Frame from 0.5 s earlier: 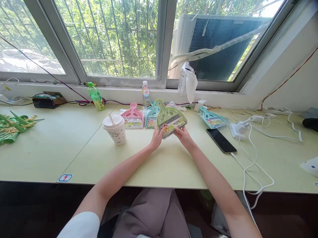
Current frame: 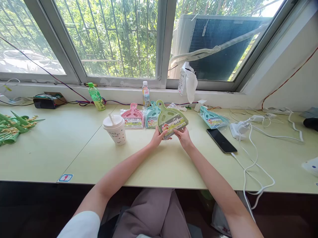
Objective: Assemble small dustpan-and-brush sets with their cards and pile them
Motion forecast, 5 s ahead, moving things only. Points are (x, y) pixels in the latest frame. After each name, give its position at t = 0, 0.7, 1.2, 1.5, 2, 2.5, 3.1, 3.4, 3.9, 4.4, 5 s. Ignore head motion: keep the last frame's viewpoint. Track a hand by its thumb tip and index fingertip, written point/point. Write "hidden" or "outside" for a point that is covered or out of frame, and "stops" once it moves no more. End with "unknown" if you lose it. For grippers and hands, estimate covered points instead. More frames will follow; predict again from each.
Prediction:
green packaged dustpan-and-brush set: (171, 121) (164, 120) (165, 123) (168, 125) (169, 125) (169, 122) (173, 121) (180, 118) (160, 122) (154, 119) (157, 119)
left hand: (168, 130)/(164, 125) (159, 127)/(155, 121) (159, 129)/(160, 129) (163, 132)/(163, 129) (162, 127)/(161, 124) (160, 128)/(154, 119) (161, 131)/(158, 119) (149, 127)/(151, 126) (147, 124)/(146, 124) (158, 132)/(160, 133) (152, 128)/(157, 127)
right hand: (174, 129)/(178, 124) (182, 124)/(179, 126) (181, 125)/(178, 126) (182, 125)/(179, 125) (180, 128)/(180, 123) (181, 127)/(182, 122) (180, 130)/(183, 125) (185, 128)/(188, 126) (169, 131)/(170, 129) (166, 125)/(170, 118) (197, 123)/(195, 122)

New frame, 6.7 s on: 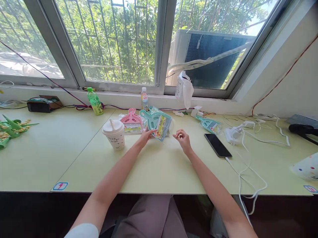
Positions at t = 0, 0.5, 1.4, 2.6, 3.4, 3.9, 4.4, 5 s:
teal dustpan: (157, 123) (162, 124) (181, 124) (168, 132) (168, 141) (167, 146) (159, 132) (161, 139)
small teal brush: (158, 124) (162, 124) (183, 124) (169, 133) (169, 138) (174, 142) (189, 142) (189, 143)
colourful label card: (161, 127) (168, 130) (189, 130) (187, 133) (196, 140) (196, 140) hidden hidden
clear plastic bag: (158, 124) (161, 123) (138, 116) (132, 123) stops
left hand: (156, 130)/(155, 124) (159, 131)/(157, 123) (134, 119)/(140, 120) (163, 130)/(162, 132) (167, 135)/(168, 137) (168, 134)/(169, 136) (150, 125)/(149, 131) (152, 130)/(149, 134)
right hand: (174, 134)/(177, 138) (173, 133)/(173, 133) (188, 131)/(190, 129) (184, 132)/(184, 130) (169, 135)/(170, 134) (172, 134)/(176, 136) (188, 134)/(191, 137) (185, 138)/(188, 139)

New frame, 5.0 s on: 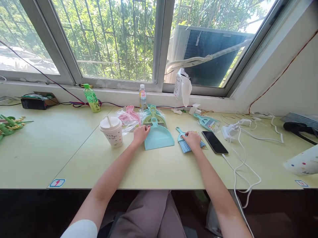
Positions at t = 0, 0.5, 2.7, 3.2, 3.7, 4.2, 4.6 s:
teal dustpan: (158, 137) (159, 131) (163, 127) (163, 128) (167, 128) (165, 128) (163, 127)
small teal brush: (187, 141) (188, 139) (164, 130) (163, 130) (165, 128) stops
colourful label card: hidden hidden (193, 141) (178, 131) (167, 139) (167, 137) (166, 133)
left hand: (150, 127)/(147, 132) (149, 125)/(149, 127) (159, 129)/(157, 124) (159, 129)/(156, 125) (165, 136)/(161, 128) (163, 134)/(158, 127) (161, 132)/(157, 126)
right hand: (183, 135)/(186, 136) (186, 132)/(189, 134) (194, 136)/(190, 132) (184, 126)/(181, 123) (169, 133)/(167, 131) (171, 133)/(171, 129) (168, 133)/(169, 130)

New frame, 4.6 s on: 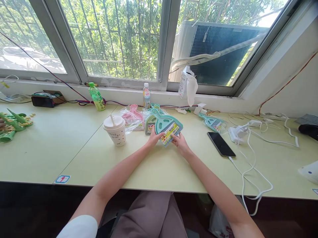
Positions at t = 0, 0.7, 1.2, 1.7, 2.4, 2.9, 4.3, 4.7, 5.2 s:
colourful label card: (170, 134) (175, 131) (187, 127) (173, 131) (172, 131) (176, 130) (176, 132) (173, 135) (172, 134)
clear plastic bag: (133, 119) (133, 119) (133, 119) (133, 119) (133, 119) (133, 119) (148, 116) (143, 118) (149, 116)
left hand: (165, 132)/(160, 126) (164, 132)/(160, 125) (163, 131)/(157, 124) (167, 131)/(163, 127) (167, 133)/(162, 123) (154, 121)/(161, 124) (148, 123)/(147, 125) (146, 126)/(146, 122) (147, 121)/(148, 121)
right hand: (172, 134)/(173, 130) (176, 133)/(174, 131) (186, 128)/(184, 130) (175, 132)/(174, 135) (176, 131)/(180, 133) (178, 131)/(178, 129) (178, 132)/(178, 130) (175, 134)/(176, 132) (174, 134)/(175, 132)

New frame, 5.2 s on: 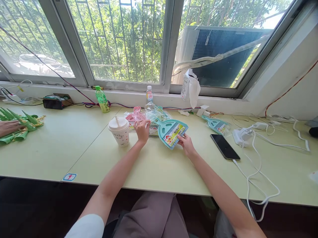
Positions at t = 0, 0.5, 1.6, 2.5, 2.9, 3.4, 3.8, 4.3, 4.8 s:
teal dustpan: (171, 132) (178, 125) (176, 125) (178, 124) (175, 125) (168, 124) (174, 127) (176, 127) (174, 125)
small teal brush: (171, 131) (178, 125) (176, 125) (178, 124) (175, 125) (168, 124) (174, 127) stops
colourful label card: (175, 136) (182, 130) (178, 131) (179, 129) (177, 131) (167, 126) (175, 132) (177, 131) (172, 130)
clear plastic bag: (152, 117) (160, 114) (169, 121) (178, 125) (176, 126) (168, 127) (174, 129) (177, 128) (174, 127)
left hand: (150, 122)/(151, 122) (150, 119)/(143, 113) (166, 129)/(169, 127) (178, 142)/(180, 137) (171, 135)/(170, 130) (160, 129)/(161, 128) (169, 137)/(170, 136) (172, 137)/(170, 127) unknown
right hand: (177, 135)/(178, 133) (182, 132)/(183, 130) (179, 133)/(180, 131) (183, 132)/(184, 130) (181, 131)/(179, 131) (186, 132)/(183, 126) (186, 130)/(185, 130) (187, 133)/(187, 130) (183, 134)/(188, 131)

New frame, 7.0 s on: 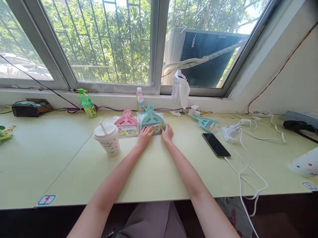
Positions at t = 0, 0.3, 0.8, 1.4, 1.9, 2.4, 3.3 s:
teal dustpan: (152, 121) (152, 114) (154, 118) (154, 118) (154, 118) hidden hidden
small teal brush: (152, 122) (153, 114) (155, 117) (155, 117) (155, 117) hidden hidden
colourful label card: (155, 128) (155, 119) (159, 120) (159, 120) (159, 120) hidden hidden
clear plastic bag: (152, 122) (153, 115) (155, 118) (155, 118) (155, 118) hidden hidden
teal packaged dustpan-and-brush set: (207, 124) (207, 124) (207, 124) (205, 121) (170, 116) (154, 122) (173, 127)
left hand: (150, 134)/(156, 130) (148, 127)/(153, 124) (148, 126)/(152, 124) (154, 130)/(159, 128) (169, 132)/(173, 127) (153, 129)/(153, 126) (140, 122)/(146, 121)
right hand: (163, 128)/(166, 123) (160, 123)/(162, 119) (174, 121)/(176, 116) (207, 124)/(203, 124) (181, 123)/(176, 121) (169, 132)/(166, 131) (178, 130)/(180, 129)

